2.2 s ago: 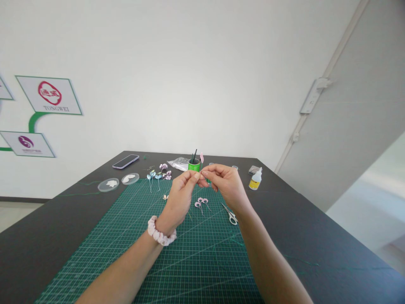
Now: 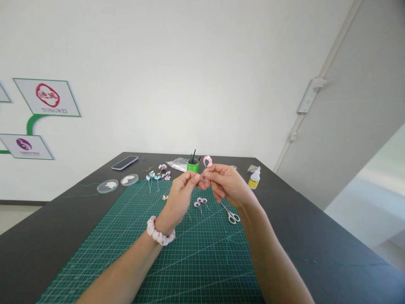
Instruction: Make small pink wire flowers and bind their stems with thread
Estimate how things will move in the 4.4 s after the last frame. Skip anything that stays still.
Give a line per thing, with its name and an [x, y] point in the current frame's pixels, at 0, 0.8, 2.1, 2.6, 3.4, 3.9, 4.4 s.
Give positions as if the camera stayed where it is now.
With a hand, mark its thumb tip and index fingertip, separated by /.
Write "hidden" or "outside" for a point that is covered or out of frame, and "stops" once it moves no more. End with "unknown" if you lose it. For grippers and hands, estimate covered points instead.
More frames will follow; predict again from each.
pink wire flower with green stem: [208, 162] [206, 161] [208, 157] [209, 154] stops
left hand: [202, 175]/[203, 187] [200, 175]/[202, 185] [207, 175]/[204, 176] [208, 170]/[207, 175] [206, 171]/[204, 176] stops
right hand: [203, 172]/[205, 178] [200, 173]/[201, 178] [200, 168]/[206, 173] [205, 165]/[208, 170] [203, 167]/[204, 172] stops

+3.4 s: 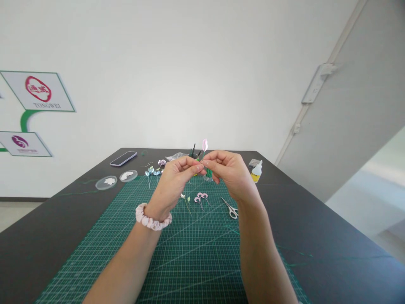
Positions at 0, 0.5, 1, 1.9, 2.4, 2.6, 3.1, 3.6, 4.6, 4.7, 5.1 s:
left hand: [204, 165]/[202, 170] [203, 164]/[202, 169] [202, 163]/[201, 168] [200, 162]/[200, 169] stops

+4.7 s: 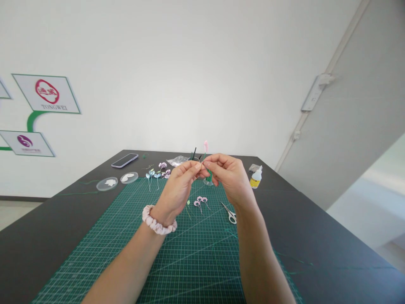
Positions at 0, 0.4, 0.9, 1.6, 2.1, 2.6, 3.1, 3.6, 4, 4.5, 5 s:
left hand: [204, 163]/[206, 173] [204, 163]/[207, 174] [203, 163]/[207, 173] [205, 162]/[207, 174] [204, 162]/[207, 175] [203, 162]/[205, 175] [204, 162]/[205, 175] [205, 161]/[205, 178] [204, 161]/[204, 176] [205, 163]/[205, 181] [205, 164]/[204, 184]

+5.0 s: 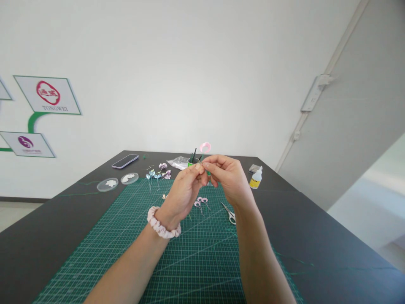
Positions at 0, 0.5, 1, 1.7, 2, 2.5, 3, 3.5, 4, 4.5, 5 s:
left hand: [206, 165]/[205, 185] [205, 158]/[203, 183] [205, 160]/[210, 184] [203, 168]/[204, 171] stops

